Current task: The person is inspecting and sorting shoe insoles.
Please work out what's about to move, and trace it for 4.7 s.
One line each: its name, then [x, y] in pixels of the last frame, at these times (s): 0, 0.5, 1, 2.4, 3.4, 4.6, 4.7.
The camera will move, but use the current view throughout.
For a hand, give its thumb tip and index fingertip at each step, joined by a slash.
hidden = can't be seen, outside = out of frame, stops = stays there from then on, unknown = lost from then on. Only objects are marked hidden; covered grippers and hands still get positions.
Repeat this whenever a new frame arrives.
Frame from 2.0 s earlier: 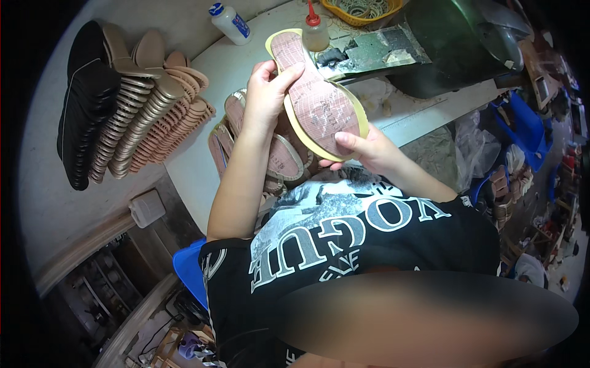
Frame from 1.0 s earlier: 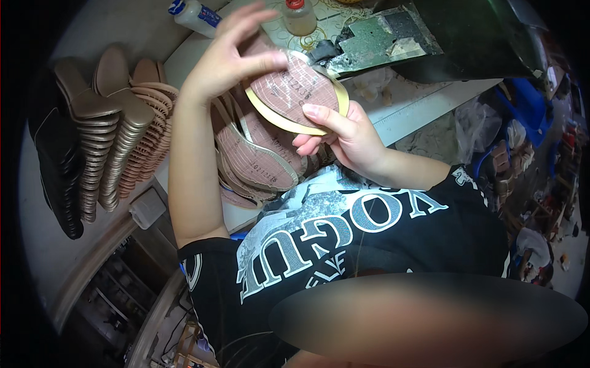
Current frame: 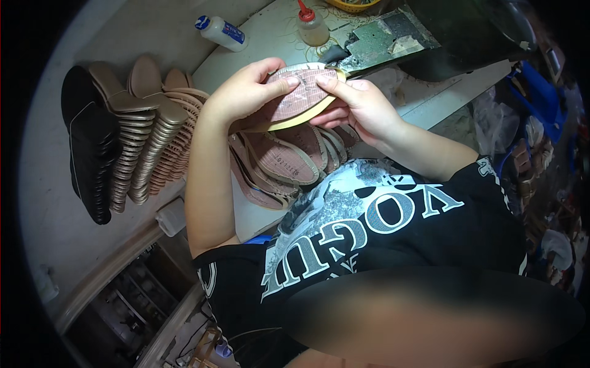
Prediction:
pink insole with gold edging: [284, 103] [307, 130] [340, 111] [309, 76] [280, 101] [347, 108] [346, 105]
left hand: [297, 82]/[289, 83] [313, 85]/[301, 104] [323, 86]/[306, 107] [308, 71]/[305, 49] [306, 79]/[290, 89] [318, 67]/[296, 98] [317, 65]/[295, 96]
right hand: [324, 79]/[311, 94] [330, 81]/[319, 93] [338, 101]/[330, 105] [327, 82]/[314, 96] [332, 75]/[318, 91] [375, 123]/[370, 131] [374, 120]/[369, 129]

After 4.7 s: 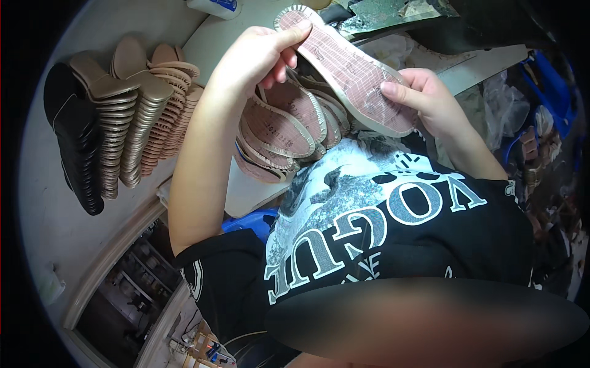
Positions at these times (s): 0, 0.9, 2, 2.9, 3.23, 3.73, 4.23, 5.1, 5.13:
pink insole with gold edging: [348, 72] [284, 133] [289, 97] [308, 87] [312, 89] [334, 75] [297, 80] [278, 117] [278, 117]
pink insole with gold edging: [253, 167] [253, 167] [253, 167] [253, 167] [253, 167] [253, 167] [253, 167] [238, 164] [238, 162]
left hand: [313, 28]/[289, 62] [245, 86]/[286, 90] [293, 103]/[289, 97] [300, 85]/[296, 92] [278, 69]/[280, 65] [312, 37]/[306, 54] [260, 50]/[263, 69] [241, 172]/[231, 165] [243, 179]/[232, 167]
right hand: [381, 89]/[374, 99] [286, 177]/[315, 161] [314, 99]/[325, 92] [320, 79]/[332, 69] [351, 93]/[342, 85] [368, 93]/[355, 98] [327, 104]/[328, 113] [340, 137]/[354, 127] [339, 140]/[352, 131]

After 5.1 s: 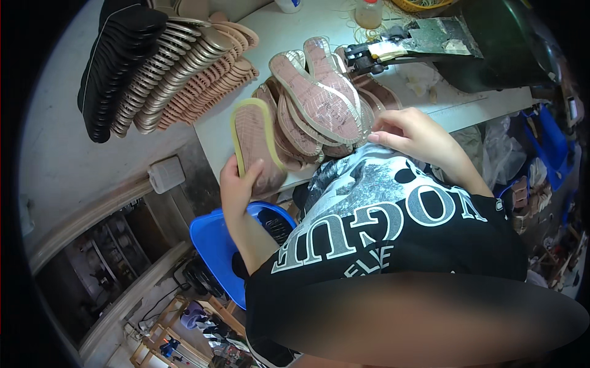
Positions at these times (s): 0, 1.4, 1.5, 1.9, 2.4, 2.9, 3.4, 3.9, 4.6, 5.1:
pink insole with gold edging: [257, 145] [378, 65] [382, 64] [381, 59] [373, 46] [340, 53] [343, 96] [333, 112] [315, 114] [320, 113]
left hand: [258, 163]/[247, 151] [361, 28]/[337, 28] [362, 27]/[338, 29] [361, 20]/[334, 26] [345, 9]/[324, 23] [302, 30]/[267, 19] [323, 89]/[327, 68] [331, 99]/[324, 78] [348, 112]/[351, 84] [350, 112]/[353, 88]
right hand: [372, 139]/[381, 136] [395, 100]/[380, 98] [396, 100]/[381, 98] [392, 105]/[379, 107] [385, 84]/[370, 91] [376, 119]/[366, 118] [389, 126]/[387, 104] [392, 86]/[387, 93] [394, 114]/[385, 94] [386, 107]/[387, 98]

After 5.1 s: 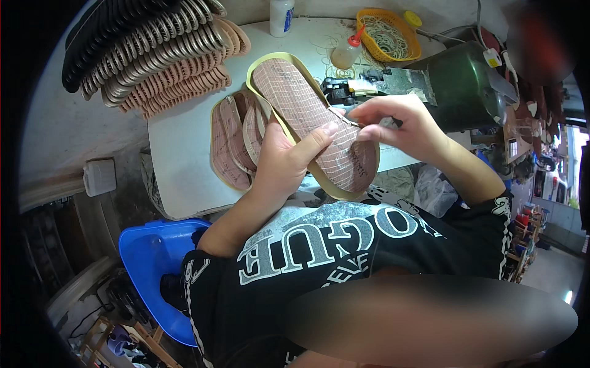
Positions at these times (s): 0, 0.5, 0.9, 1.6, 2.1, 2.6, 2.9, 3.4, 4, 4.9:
pink insole with gold edging: [312, 121] [314, 120] [317, 111] [341, 124] [341, 111] [338, 103] [341, 101] [343, 98] [344, 80] [315, 95]
left hand: [333, 129]/[336, 110] [342, 136]/[333, 111] [341, 130]/[332, 107] [351, 127]/[354, 118] [363, 112]/[349, 91] [342, 69]/[330, 62] [342, 65]/[330, 62] [342, 58]/[317, 60] [345, 74]/[345, 52] [344, 86]/[317, 85]
right hand: [362, 130]/[361, 124] [363, 128]/[366, 120] [360, 126]/[361, 119] [360, 129]/[344, 143] [349, 139]/[346, 149] [357, 139]/[339, 130] [362, 138]/[346, 129] [362, 141]/[346, 142] [354, 104]/[335, 105] [364, 91]/[344, 100]

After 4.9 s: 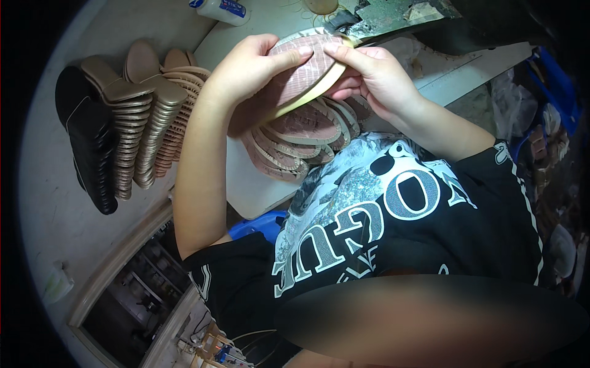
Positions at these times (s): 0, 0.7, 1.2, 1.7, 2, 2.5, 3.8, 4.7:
pink insole with gold edging: [286, 83] [350, 89] [332, 73] [315, 43] [309, 34] [294, 68] [330, 76] [306, 112]
left hand: [310, 53]/[290, 63] [318, 55]/[314, 85] [298, 39]/[290, 63] [278, 9]/[260, 31] [313, 38]/[305, 11] [316, 52]/[303, 57] [296, 29]/[287, 58] [306, 103]/[316, 83]
right hand: [333, 47]/[323, 65] [340, 71]/[333, 74] [361, 120]/[357, 131] [346, 72]/[331, 84] [343, 54]/[326, 75] [345, 39]/[328, 64] [367, 76]/[351, 86] [345, 108]/[348, 98]

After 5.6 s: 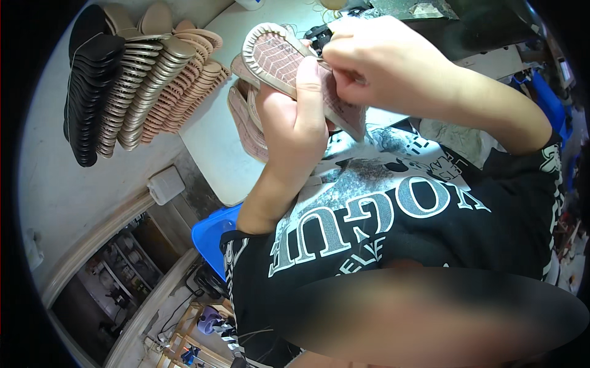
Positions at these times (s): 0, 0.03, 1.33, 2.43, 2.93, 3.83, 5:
pink insole with gold edging: [306, 78] [304, 79] [314, 75] [315, 89] [316, 84] [311, 82] [315, 69]
left hand: [310, 65]/[317, 53] [311, 66]/[317, 53] [331, 61]/[338, 58] [333, 84]/[330, 63] [328, 67]/[334, 69] [333, 70]/[329, 58] [348, 63]/[338, 51]
right hand: [343, 79]/[349, 69] [343, 77]/[351, 68] [348, 72]/[348, 53] [350, 80]/[349, 79] [368, 85]/[360, 73] [351, 72]/[356, 73] [342, 59]/[356, 51]

